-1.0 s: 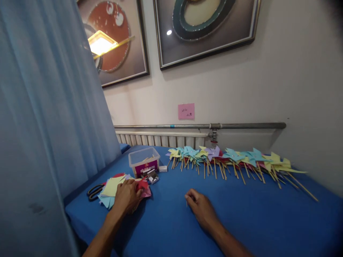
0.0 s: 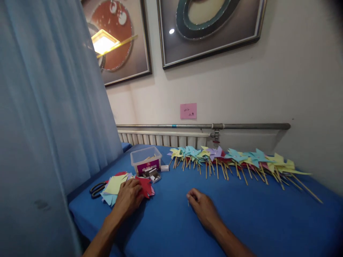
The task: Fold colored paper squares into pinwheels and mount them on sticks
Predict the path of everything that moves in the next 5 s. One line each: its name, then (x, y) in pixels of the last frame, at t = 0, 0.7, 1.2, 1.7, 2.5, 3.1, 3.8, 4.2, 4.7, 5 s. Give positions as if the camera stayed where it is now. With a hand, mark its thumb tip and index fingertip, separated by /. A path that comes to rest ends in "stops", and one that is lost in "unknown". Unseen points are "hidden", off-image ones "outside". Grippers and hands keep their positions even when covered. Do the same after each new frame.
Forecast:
red paper square (pinwheel): (143, 186) (140, 171) (192, 178) (198, 189) (202, 190) (202, 191) (202, 192) (201, 192) (202, 192) (199, 192)
left hand: (142, 192)/(143, 190) (133, 172)/(136, 171) (186, 171)/(181, 173) (192, 180)/(187, 182) (194, 181)/(190, 183) (193, 180)/(189, 184) (195, 190)/(198, 193) (193, 190)/(199, 193) (196, 188)/(196, 188) (197, 185)/(191, 189)
right hand: (188, 194)/(188, 200) (188, 194)/(188, 200) (207, 175)/(194, 177) (200, 184)/(195, 181) (200, 185)/(199, 185) (200, 185)/(198, 186) (200, 186)/(197, 187) (201, 184)/(196, 188) (199, 186)/(198, 186) (196, 187)/(196, 188)

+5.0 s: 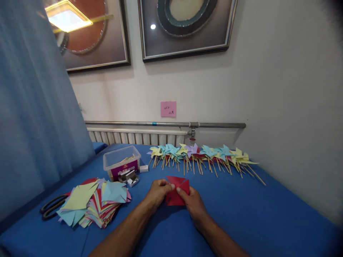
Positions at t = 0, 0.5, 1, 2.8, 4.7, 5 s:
left hand: (176, 184)/(170, 188) (175, 188)/(169, 188) (176, 187)/(168, 189) (176, 188)/(170, 191) (174, 192)/(169, 193) (175, 191)/(168, 192)
right hand: (175, 186)/(175, 186) (174, 187)/(172, 188) (176, 186)/(173, 188) (182, 180)/(178, 185) (175, 187)/(177, 186) (178, 184)/(177, 187)

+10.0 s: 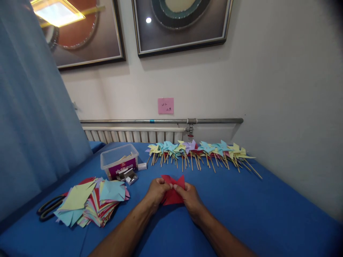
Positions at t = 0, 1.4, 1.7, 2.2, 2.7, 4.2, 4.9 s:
red paper square (pinwheel): (173, 191) (173, 190) (168, 183) (170, 188) (171, 189) (169, 187) (169, 183)
left hand: (175, 185)/(169, 186) (174, 184)/(169, 186) (168, 178)/(165, 179) (173, 182)/(165, 185) (174, 183)/(170, 185) (171, 181)/(169, 181) (172, 180)/(170, 181)
right hand: (172, 184)/(171, 187) (175, 180)/(174, 186) (177, 180)/(173, 182) (172, 183)/(173, 182) (171, 181)/(175, 181) (173, 185)/(175, 174) (172, 182)/(173, 189)

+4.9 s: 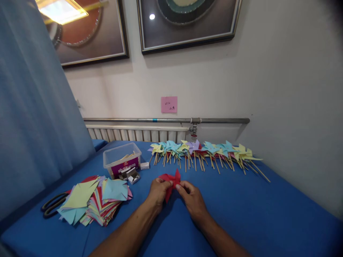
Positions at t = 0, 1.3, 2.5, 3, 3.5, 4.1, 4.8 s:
right hand: (176, 183)/(177, 190) (175, 189)/(177, 178) (178, 187)/(179, 192) (179, 186)/(179, 190) (178, 187)/(178, 192) (177, 185)/(179, 188) (176, 186)/(175, 185)

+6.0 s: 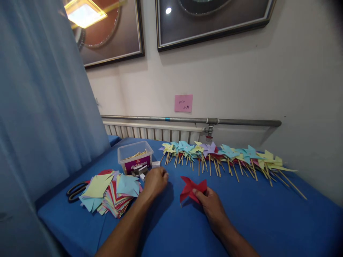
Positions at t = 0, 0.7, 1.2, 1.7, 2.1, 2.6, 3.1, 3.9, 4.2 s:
left hand: (169, 174)/(168, 178) (153, 171)/(154, 173) (152, 171)/(151, 172) (149, 168)/(150, 168) (150, 168)/(150, 168) (159, 172)/(158, 174) (162, 179)/(164, 181) (166, 182)/(166, 184) (166, 180)/(165, 183)

